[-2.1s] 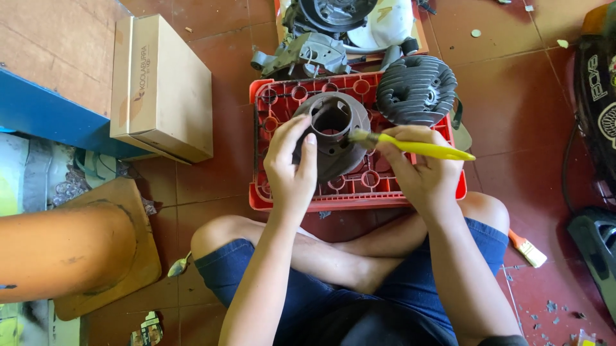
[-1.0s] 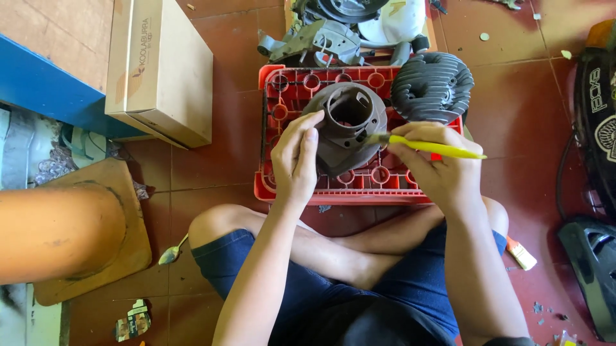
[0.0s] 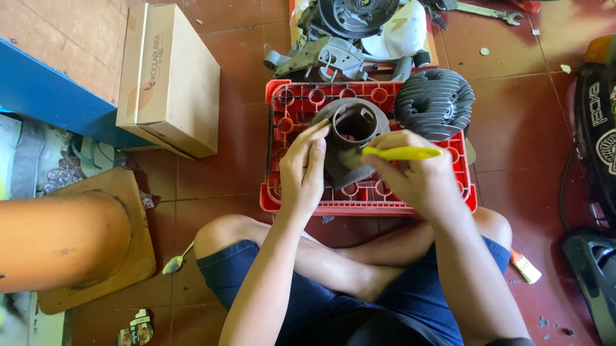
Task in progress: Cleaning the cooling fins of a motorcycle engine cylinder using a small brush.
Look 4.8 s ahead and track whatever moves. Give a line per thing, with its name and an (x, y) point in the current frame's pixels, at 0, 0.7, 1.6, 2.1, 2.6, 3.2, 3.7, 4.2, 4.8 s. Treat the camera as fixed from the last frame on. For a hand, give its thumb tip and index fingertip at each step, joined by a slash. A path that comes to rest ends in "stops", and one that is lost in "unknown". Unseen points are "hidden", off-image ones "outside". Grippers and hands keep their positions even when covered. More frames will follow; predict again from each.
yellow-handled small brush: (393, 153) (365, 152) (327, 162) (327, 142) (337, 146) (341, 145) (337, 158) (340, 164) (361, 155)
left hand: (321, 139)/(331, 123) (311, 138)/(333, 122) (285, 117)/(315, 107) (284, 121)/(312, 109) (287, 120)/(321, 112) (296, 122)/(328, 121) (298, 118)/(326, 120) (300, 112)/(329, 116) (314, 117)/(332, 117)
right hand: (370, 157)/(379, 151) (345, 155)/(351, 150) (320, 163)/(321, 158) (313, 159)/(312, 145) (324, 163)/(324, 149) (321, 153)/(318, 141) (321, 162)/(315, 152) (326, 176)/(328, 162) (345, 173)/(345, 156)

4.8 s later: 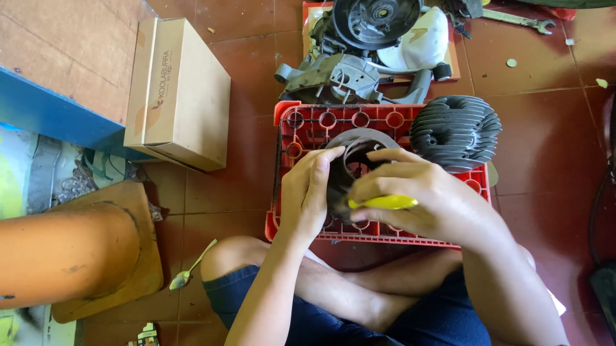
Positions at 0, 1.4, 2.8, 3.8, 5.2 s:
yellow-handled small brush: (375, 203) (380, 214) (402, 232) (391, 233) (306, 228)
gray finned engine cylinder with open bore: (358, 174) (357, 173) (357, 174) (346, 157) (341, 145)
left hand: (324, 160)/(344, 153) (341, 166)/(341, 151) (369, 183)/(345, 145) (362, 144)/(334, 122) (342, 121)/(317, 100)
right hand: (358, 222)/(357, 204) (361, 224)/(355, 206) (393, 240)/(374, 232) (361, 222)/(363, 213) (312, 222)/(295, 206)

